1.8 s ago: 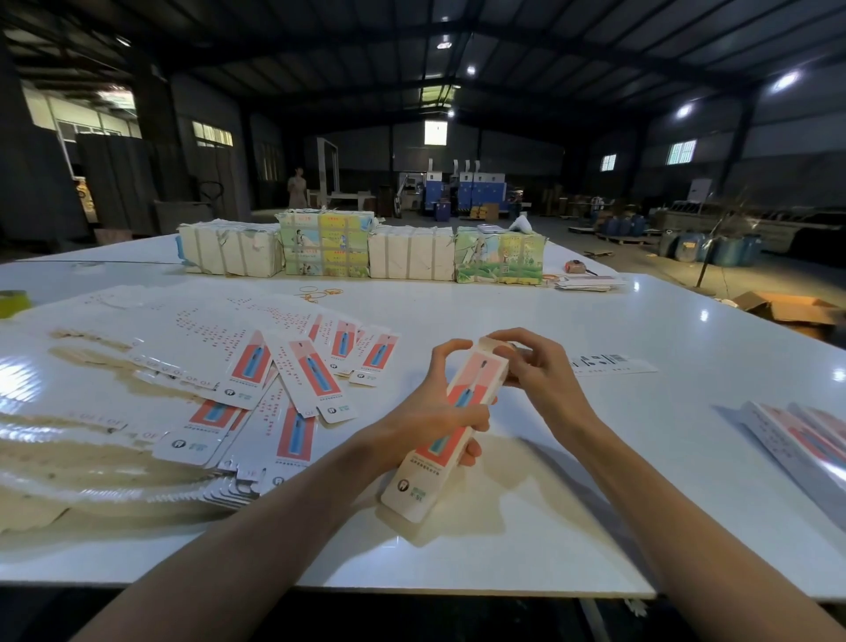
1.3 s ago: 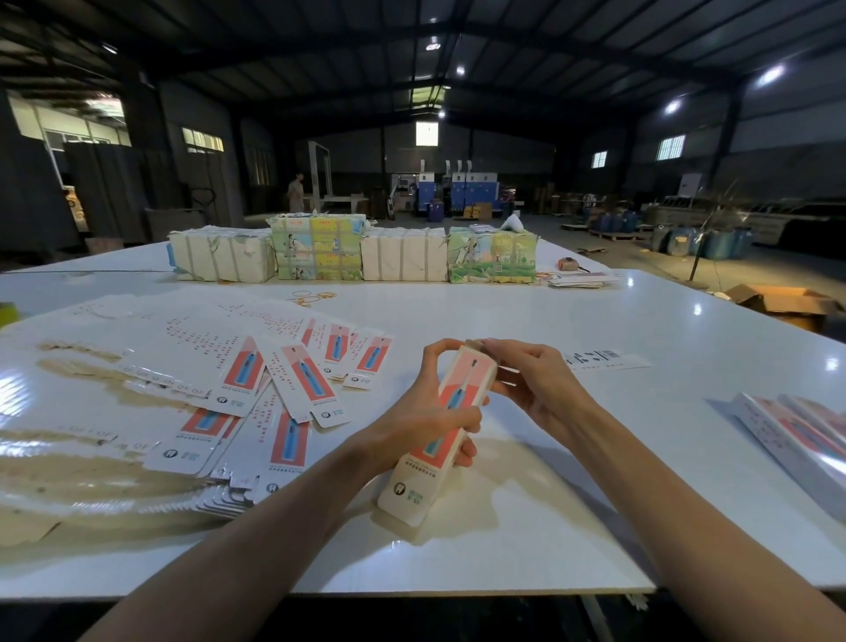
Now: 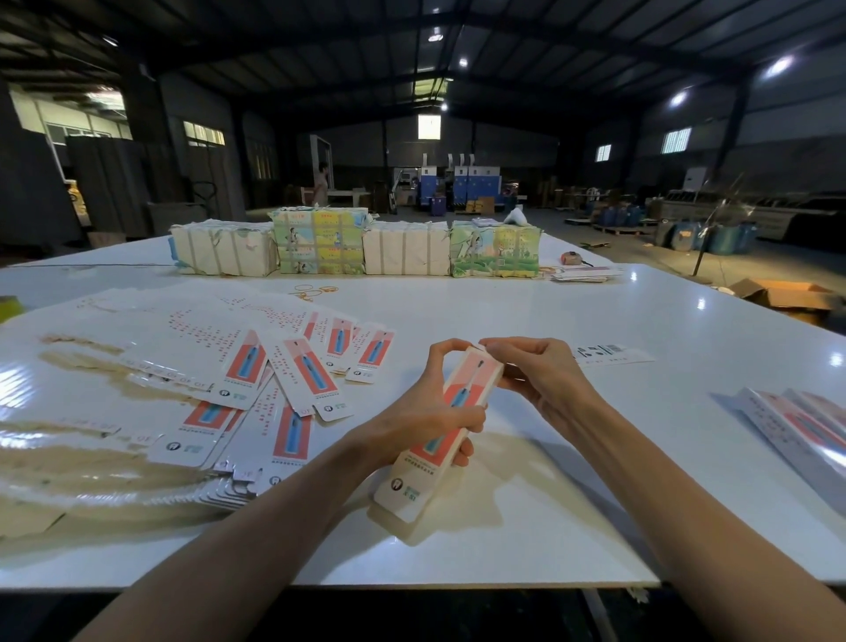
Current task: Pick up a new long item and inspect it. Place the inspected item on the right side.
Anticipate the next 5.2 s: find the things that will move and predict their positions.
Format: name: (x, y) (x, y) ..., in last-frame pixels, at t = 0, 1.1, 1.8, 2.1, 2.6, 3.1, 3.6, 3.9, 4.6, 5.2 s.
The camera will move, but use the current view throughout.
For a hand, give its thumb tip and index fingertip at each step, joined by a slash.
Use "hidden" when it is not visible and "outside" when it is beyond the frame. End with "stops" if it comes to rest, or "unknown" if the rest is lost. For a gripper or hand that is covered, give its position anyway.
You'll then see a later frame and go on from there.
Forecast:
long white and pink toothbrush carton: (440, 432) (439, 426) (464, 373) (618, 379) (772, 422) (795, 432) stops
long white and pink toothbrush carton: (305, 372) (305, 372) (305, 372) (291, 354) (321, 388) (410, 397) (458, 410) (460, 423) (458, 401) (474, 392)
left hand: (486, 423)/(470, 350) (484, 406)/(455, 340) (426, 346)/(416, 325) (341, 373)/(306, 365) (337, 395)/(292, 346) (426, 385)/(422, 370) (454, 354)/(480, 377) (462, 357)/(492, 387) (459, 349)/(490, 376) (451, 338)/(448, 318)
right hand: (489, 350)/(481, 349) (475, 358)/(472, 357) (465, 396)/(474, 372) (614, 395)/(632, 377) (773, 423)/(779, 409) (464, 345)/(475, 313) (475, 354)/(478, 350) (474, 352)/(492, 365) (489, 320)/(478, 344) (490, 329)/(488, 310)

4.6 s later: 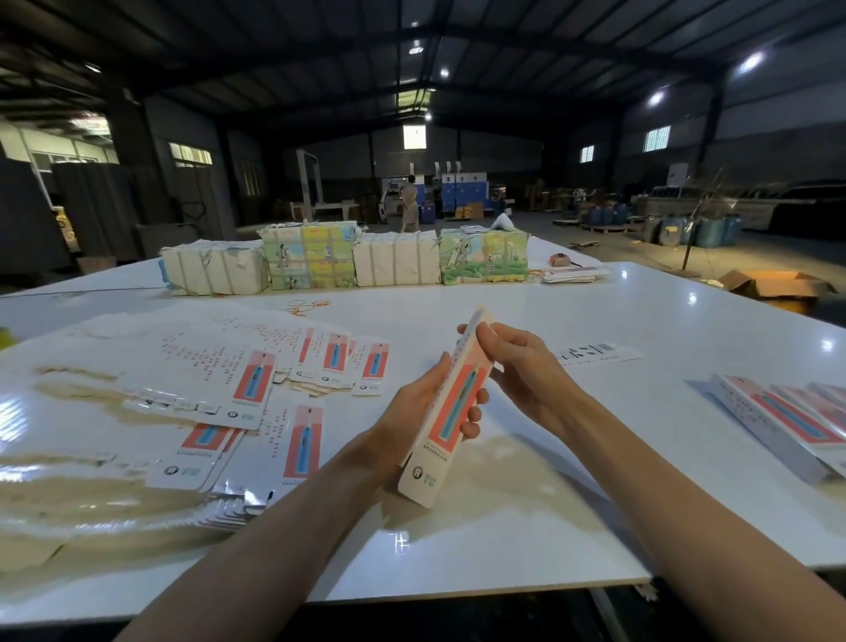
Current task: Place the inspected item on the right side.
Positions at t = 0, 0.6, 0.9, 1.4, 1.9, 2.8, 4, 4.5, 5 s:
long white and pink toothbrush carton: (448, 409) (464, 400) (449, 424) (440, 429) (434, 440) (434, 441) (433, 435) (428, 441) (428, 448)
left hand: (449, 357)/(481, 382) (440, 347)/(437, 327) (482, 382)/(436, 322) (478, 398)/(443, 348) (483, 413)/(457, 352) (484, 425)/(457, 342) (474, 383)/(443, 338) (473, 384)/(443, 343) (473, 403)/(452, 356)
right hand: (476, 327)/(467, 351) (478, 336)/(476, 317) (459, 351)/(457, 328) (455, 362)/(453, 362) (481, 353)/(467, 349) (472, 354)/(467, 359) (468, 348)/(461, 345) (464, 360)/(456, 358) (462, 370)/(460, 372)

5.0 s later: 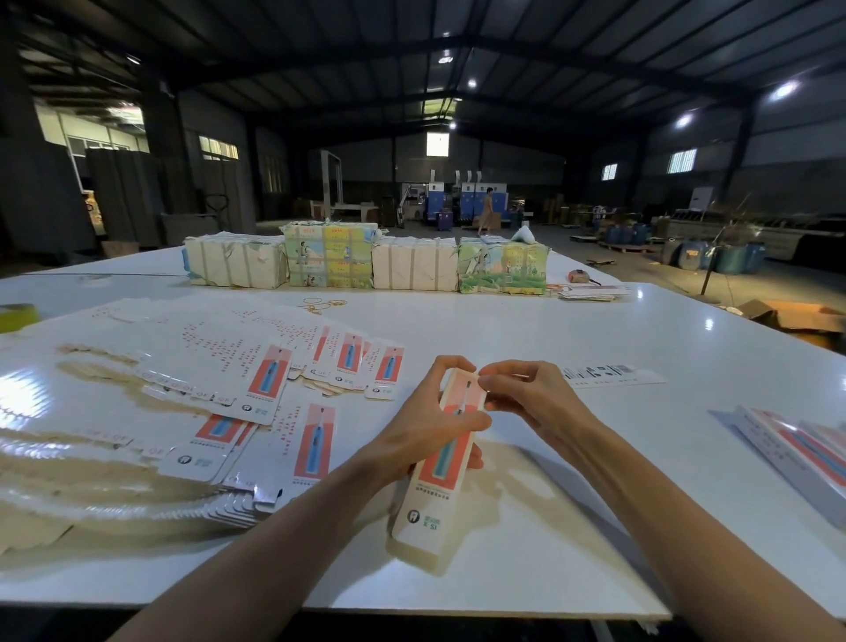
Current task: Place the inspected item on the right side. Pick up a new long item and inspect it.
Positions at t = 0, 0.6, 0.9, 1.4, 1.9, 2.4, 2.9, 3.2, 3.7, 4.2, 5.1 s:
long white and pink toothbrush carton: (442, 458) (444, 455) (448, 461) (448, 463) (442, 407) (568, 394) (755, 440) (787, 462) stops
long white and pink toothbrush carton: (303, 449) (303, 449) (303, 449) (303, 449) (303, 449) (308, 473) (300, 460) (287, 462) (349, 424) (452, 411) (452, 434)
left hand: (489, 415)/(471, 367) (468, 376)/(466, 365) (458, 368)/(458, 366) (460, 368)/(458, 369) (419, 363)/(405, 360) (334, 397)/(329, 398) (302, 411)/(291, 381) (291, 398)/(285, 376) (388, 381)/(399, 362) (453, 346)/(454, 376) (459, 372)/(491, 404)
right hand: (480, 382)/(478, 383) (478, 374)/(477, 379) (477, 370)/(476, 376) (478, 369)/(475, 381) (417, 426)/(449, 392) (570, 430)/(583, 399) (768, 460)/(771, 437) (682, 416)/(686, 398) (449, 367)/(451, 374) (469, 387)/(470, 377) (472, 370)/(491, 375)

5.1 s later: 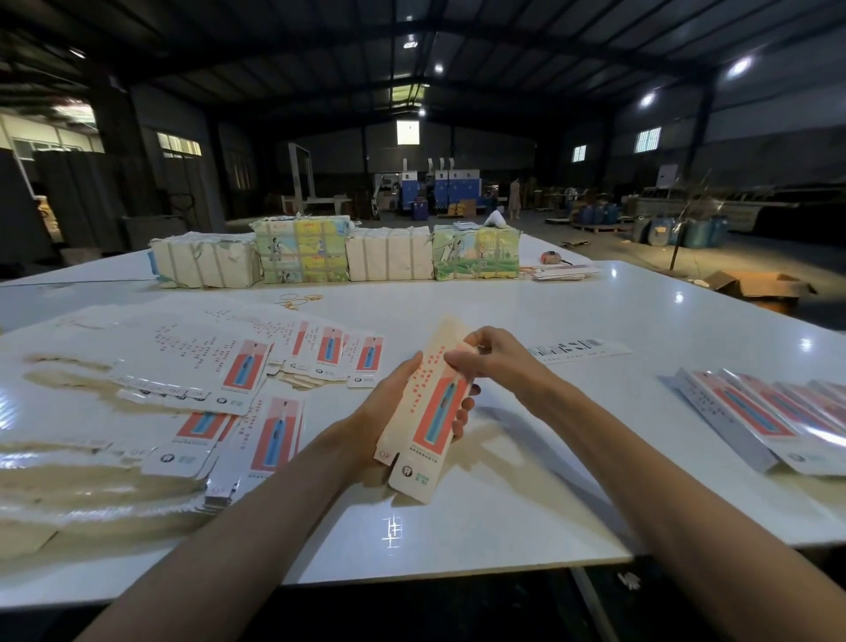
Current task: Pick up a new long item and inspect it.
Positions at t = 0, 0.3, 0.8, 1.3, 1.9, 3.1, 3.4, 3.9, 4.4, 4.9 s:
long white and pink toothbrush carton: (428, 413) (431, 421) (438, 412) (423, 389) (453, 410) (431, 430) (428, 426) (428, 431) (424, 441) (421, 437)
left hand: (433, 355)/(465, 383) (436, 360)/(467, 390) (446, 356)/(478, 393) (422, 344)/(454, 361) (470, 376)/(428, 324) (479, 405)/(462, 353) (474, 406)/(449, 348) (474, 415)/(455, 345) (474, 425)/(457, 352) (467, 418)/(451, 361)
right hand: (446, 352)/(465, 356) (453, 351)/(457, 373) (466, 341)/(456, 367) (447, 351)/(456, 323) (454, 351)/(456, 324) (475, 352)/(463, 352) (480, 337)/(463, 347) (474, 348)/(463, 351) (469, 366)/(478, 356) (467, 346)/(463, 360)

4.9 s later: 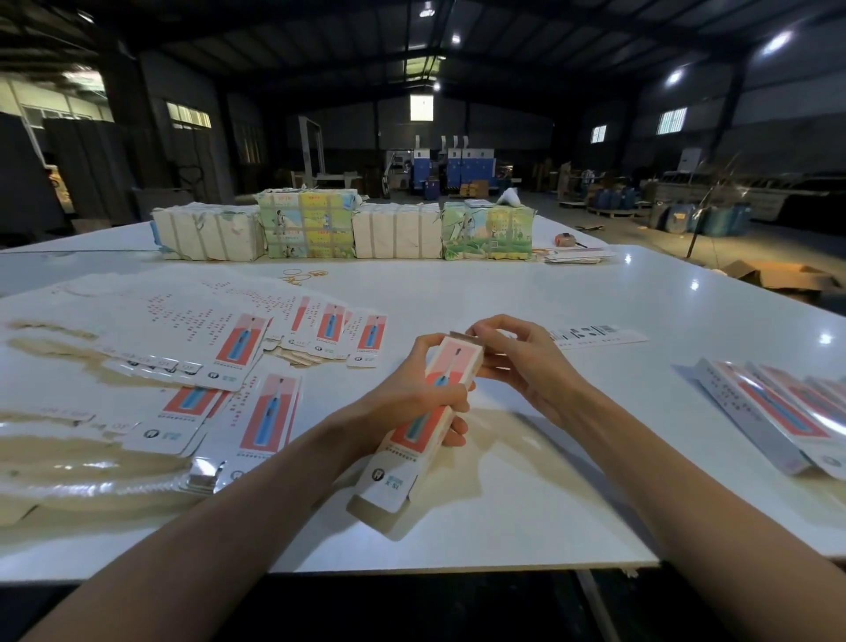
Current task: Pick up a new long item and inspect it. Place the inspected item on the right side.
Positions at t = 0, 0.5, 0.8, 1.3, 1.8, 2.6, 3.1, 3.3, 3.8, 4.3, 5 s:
long white and pink toothbrush carton: (422, 422) (423, 426) (424, 427) (424, 413) (443, 392) (661, 383) (777, 417) (760, 407) stops
long white and pink toothbrush carton: (256, 424) (256, 424) (256, 424) (256, 424) (256, 424) (273, 468) (303, 444) (312, 442) (431, 418) (422, 418) (424, 426)
left hand: (472, 403)/(457, 342) (476, 410)/(457, 330) (476, 407)/(464, 331) (468, 381)/(439, 329) (422, 323)/(406, 317) (303, 392)/(301, 386) (337, 388)/(316, 371) (371, 405)/(323, 324) (449, 345)/(449, 360) (416, 323)/(431, 353) (442, 329)/(468, 385)
right hand: (474, 327)/(469, 342) (476, 345)/(474, 348) (479, 345)/(469, 346) (459, 344)/(452, 337) (420, 340)/(442, 330) (664, 396)/(669, 374) (671, 388)/(688, 343) (533, 354)/(535, 331) (453, 337)/(444, 320) (434, 356)/(442, 350) (443, 357)/(463, 375)

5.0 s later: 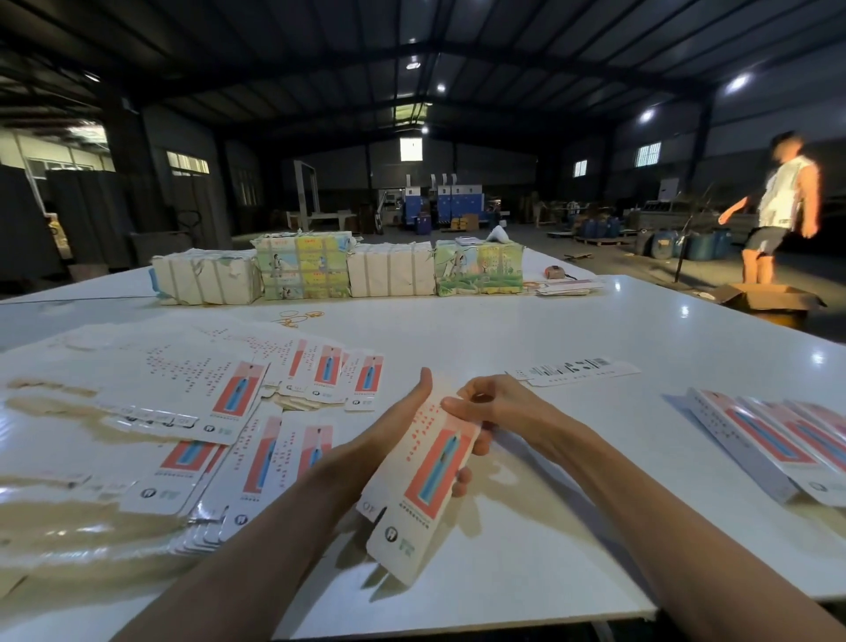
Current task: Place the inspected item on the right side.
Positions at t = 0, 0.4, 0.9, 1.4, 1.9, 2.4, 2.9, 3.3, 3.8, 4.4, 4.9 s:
long white and pink toothbrush carton: (423, 474) (426, 457) (436, 442) (449, 437) (438, 439) (426, 468) (426, 470) (420, 468) (426, 473) (429, 478) (418, 461)
left hand: (438, 372)/(465, 428) (446, 364)/(475, 409) (437, 358)/(459, 392) (466, 386)/(432, 345) unknown
right hand: (440, 400)/(460, 416) (451, 375)/(453, 400) (452, 367)/(453, 356) (451, 372)/(464, 338) (453, 371)/(453, 345) (441, 401)/(441, 400) (471, 382)/(461, 377) (467, 368)/(459, 380) (468, 384)/(464, 385) (474, 395)/(467, 394) (451, 382)/(447, 374)

